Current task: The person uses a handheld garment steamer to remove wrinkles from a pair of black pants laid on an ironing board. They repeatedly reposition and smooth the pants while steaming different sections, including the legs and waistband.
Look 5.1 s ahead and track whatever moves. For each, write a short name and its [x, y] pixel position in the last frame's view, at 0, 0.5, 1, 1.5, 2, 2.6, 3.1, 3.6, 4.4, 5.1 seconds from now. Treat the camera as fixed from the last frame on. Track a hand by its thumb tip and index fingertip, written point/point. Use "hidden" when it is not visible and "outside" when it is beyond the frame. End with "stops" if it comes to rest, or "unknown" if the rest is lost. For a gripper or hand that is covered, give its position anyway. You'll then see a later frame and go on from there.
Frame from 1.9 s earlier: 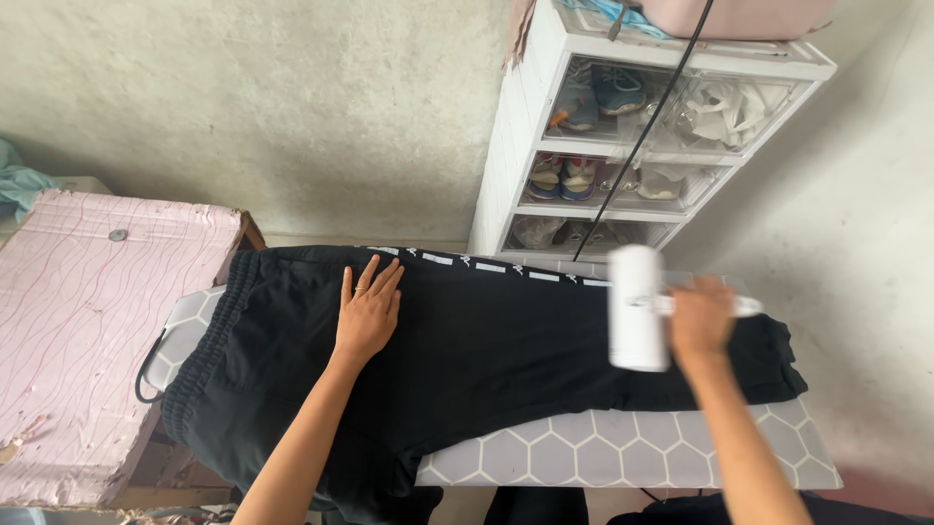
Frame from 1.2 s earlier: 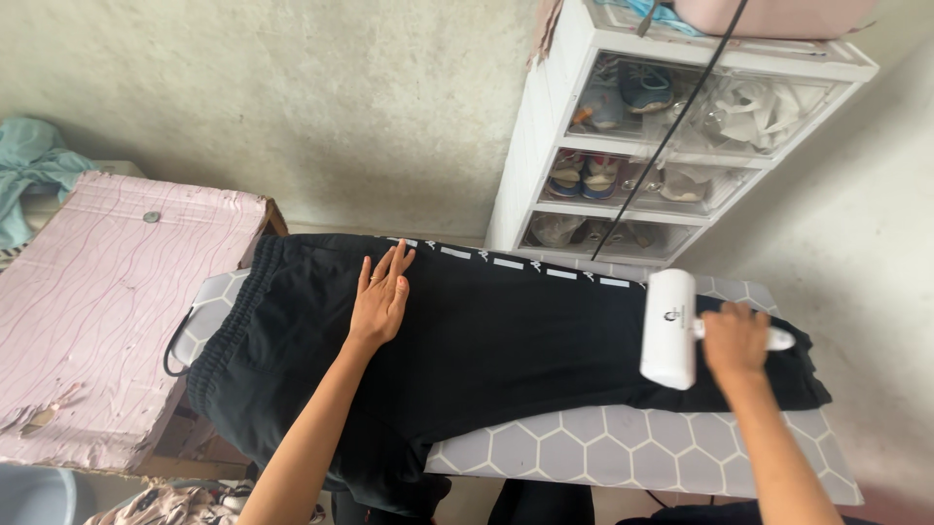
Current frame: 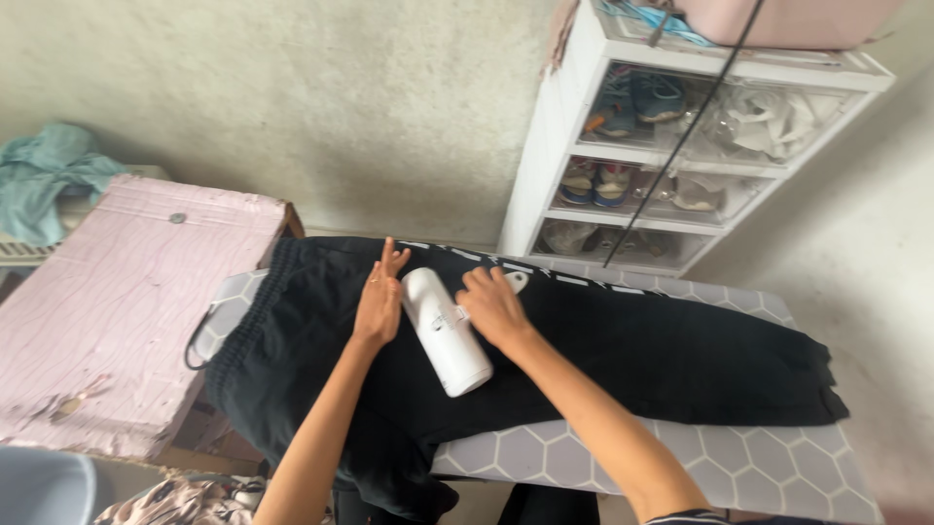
white handheld lint roller: [447, 330] [494, 328] [505, 311] [519, 303] [512, 229] [528, 210] [449, 334] [622, 316] [500, 273] [586, 294]
left hand: [395, 278]/[388, 235] [416, 285]/[412, 247] [417, 283]/[412, 248] [500, 398]/[431, 332] [508, 397]/[435, 331] [483, 384]/[438, 329] [417, 284]/[426, 256] stops
right hand: [473, 297]/[471, 296] [520, 293]/[520, 290] [534, 287]/[529, 289] [524, 347]/[539, 311] [510, 254]/[526, 220] [521, 236]/[555, 208] [476, 341]/[471, 303] [662, 322]/[660, 306] [531, 258]/[538, 256] [629, 300]/[628, 293]

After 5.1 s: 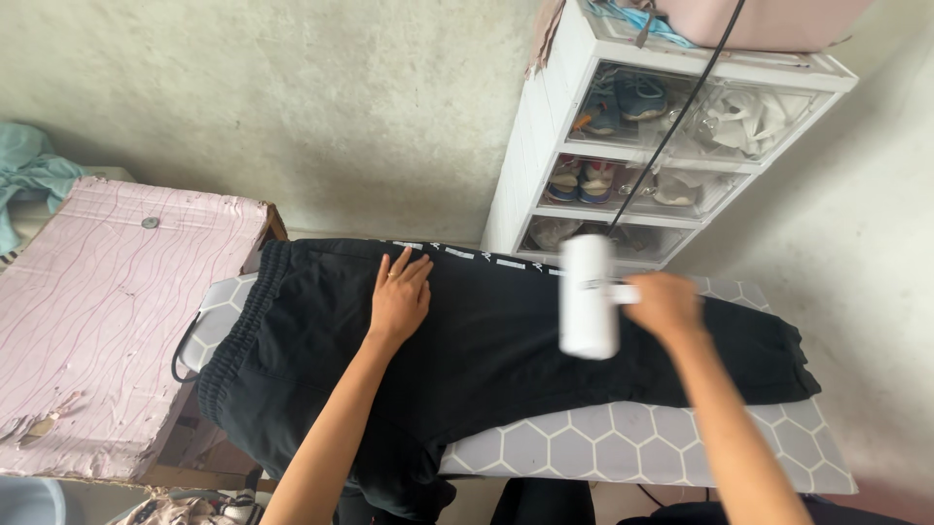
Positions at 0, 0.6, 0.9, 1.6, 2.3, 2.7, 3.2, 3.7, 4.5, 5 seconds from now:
white handheld lint roller: [590, 296] [632, 321] [500, 333] [565, 329] [692, 339] [639, 312] [644, 307] [639, 308] [643, 305] [633, 312]
black pants with white side stripe: [474, 350] [474, 350] [474, 350] [474, 350] [474, 350] [512, 353] [502, 353] [483, 330] [471, 339] [481, 339]
left hand: [427, 283]/[431, 262] [425, 295]/[425, 266] [418, 295]/[426, 268] [410, 295]/[424, 268] [425, 278]/[424, 259] [501, 273]/[485, 255] [517, 272]/[495, 261] [432, 256]/[427, 224] [434, 388]/[425, 375] [458, 305]/[445, 275]
right hand: [631, 302]/[630, 295] [673, 319]/[671, 320] [537, 323]/[544, 323] [600, 323]/[603, 323] [713, 364]/[723, 353] [650, 329]/[662, 336] [647, 325]/[663, 334] [643, 326]/[658, 336] [661, 335]/[666, 336] [658, 340]/[667, 315]

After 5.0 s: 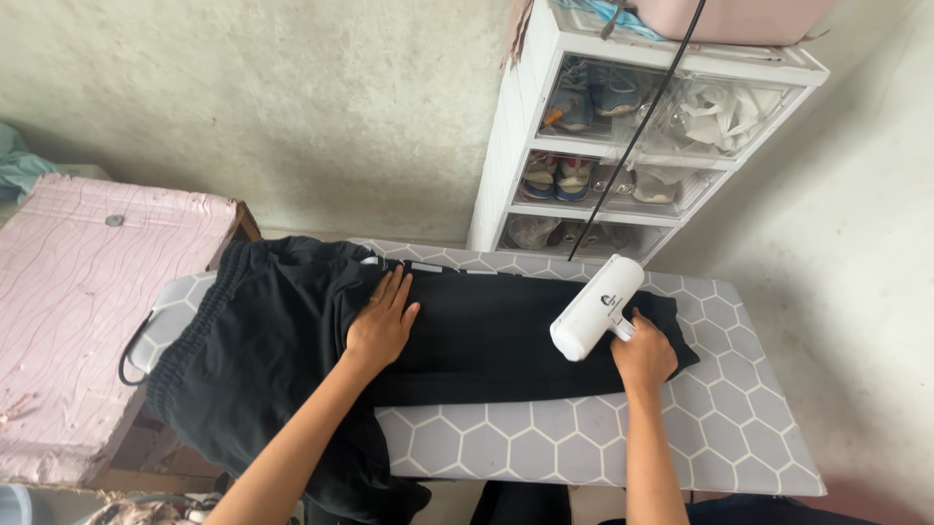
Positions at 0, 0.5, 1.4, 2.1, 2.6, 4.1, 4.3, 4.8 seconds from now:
white handheld lint roller: [600, 309] [481, 307] [456, 346] [513, 344] [626, 304] [520, 324] [567, 334] [675, 332]
black pants with white side stripe: [430, 343] [464, 330] stops
left hand: [418, 306]/[406, 275] [363, 278]/[384, 255] [404, 294]/[396, 267] [435, 313]/[442, 283] [473, 309]/[471, 285] [440, 296]/[428, 252] [444, 294]/[433, 254] [537, 354]/[534, 300]
right hand: [625, 337]/[634, 312] [519, 289]/[506, 282] [476, 319]/[477, 325] [544, 327]/[542, 326] [649, 301]/[646, 300] [537, 309]/[540, 310] [590, 330]/[593, 331] [702, 328]/[694, 326]

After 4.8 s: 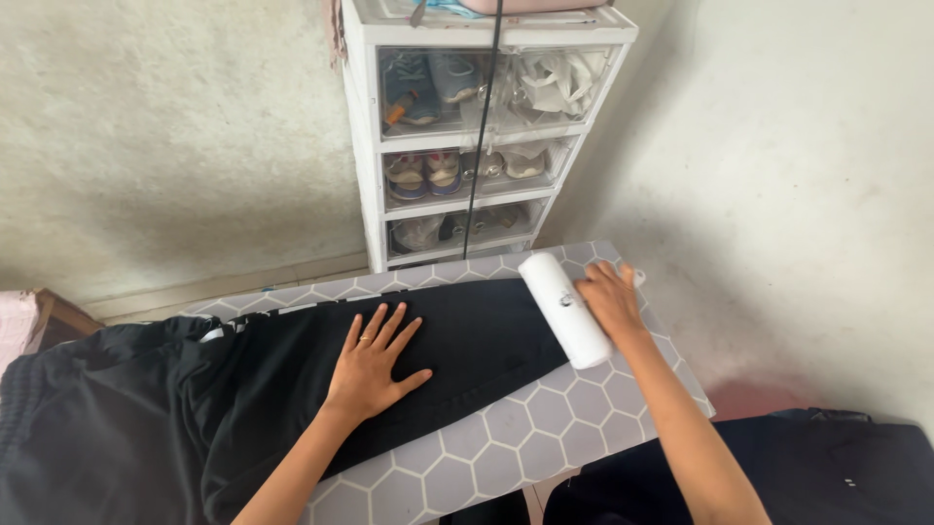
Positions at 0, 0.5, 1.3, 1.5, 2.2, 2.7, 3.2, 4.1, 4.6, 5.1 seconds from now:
white handheld lint roller: [566, 308] [641, 253] [600, 261] stops
black pants with white side stripe: [299, 394] [299, 394] [299, 394] [261, 427] outside [102, 491] [15, 249] [316, 452] [343, 451] [343, 425]
left hand: [432, 372]/[419, 316] [429, 370]/[413, 316] [373, 369]/[381, 321] [246, 372]/[267, 293] [125, 348]/[100, 296] outside outside outside [389, 345]/[380, 333] [287, 304]/[266, 313]
right hand: [593, 294]/[587, 293] [633, 293]/[622, 284] [595, 290]/[621, 273] [550, 308]/[543, 270] [404, 382]/[391, 388] [293, 469]/[299, 467] [404, 141]/[390, 91] [687, 385]/[676, 384] [649, 341]/[669, 360] [628, 303]/[646, 310]

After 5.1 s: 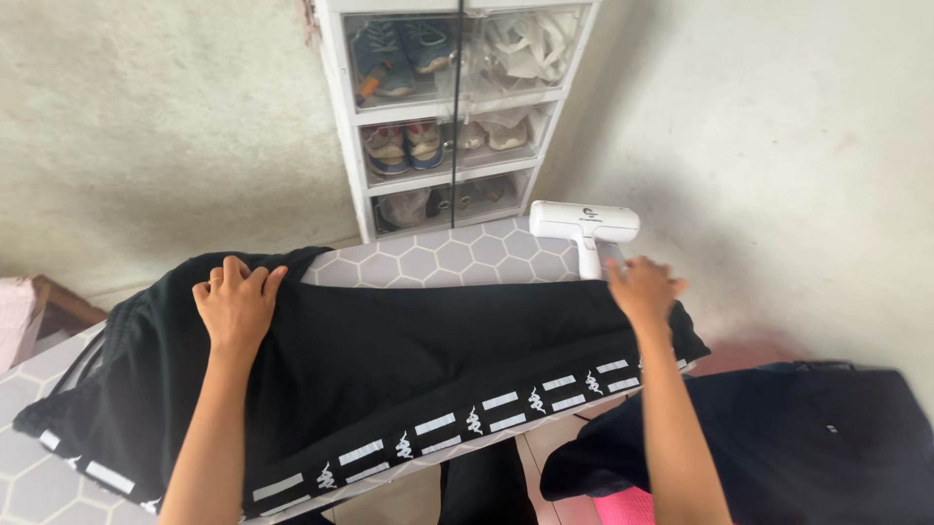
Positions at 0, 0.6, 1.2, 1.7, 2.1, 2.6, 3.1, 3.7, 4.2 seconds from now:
white handheld lint roller: [585, 226] [616, 218] [415, 240] [311, 292] [313, 296] [310, 301] [320, 310] [234, 263] [312, 226]
black pants with white side stripe: [336, 379] [341, 360] [328, 340] [229, 392] [280, 385] [250, 392] [103, 430] outside outside
left hand: [281, 272]/[262, 281] [299, 280]/[273, 274] [148, 329]/[78, 361] [4, 453]/outside [38, 349]/[39, 385] outside outside [194, 463]/[38, 467] [199, 473]/[50, 461]
right hand: [612, 267]/[630, 274] [621, 242]/[632, 230] [428, 255]/[433, 231] [345, 295]/[337, 274] [347, 296]/[338, 276] [343, 298]/[329, 279] [328, 291]/[315, 283] [216, 245]/[218, 241] [295, 206]/[296, 207]

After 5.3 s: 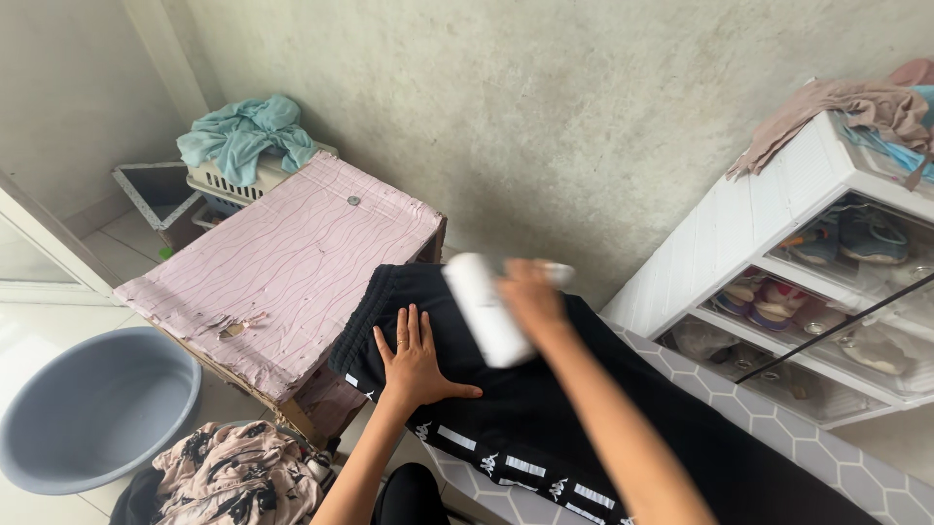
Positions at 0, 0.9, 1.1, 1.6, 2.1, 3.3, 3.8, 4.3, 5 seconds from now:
white handheld lint roller: [489, 308] [619, 315] [606, 317] [636, 325] [569, 346] [439, 308] [515, 289] [541, 346] [543, 392]
left hand: [478, 398]/[418, 313] [475, 399]/[416, 315] [475, 395]/[414, 315] [480, 450]/[423, 355] [486, 455]/[429, 358] [408, 346]/[398, 313] [406, 321]/[396, 321] [407, 311]/[413, 290] [421, 325]/[401, 292]
right hand: [512, 294]/[512, 293] [635, 297]/[644, 297] [621, 299]/[629, 294] [650, 317]/[649, 309] [587, 326]/[585, 326] [460, 286]/[462, 284] [554, 306]/[542, 277] [566, 357]/[556, 328] [580, 412]/[567, 382]

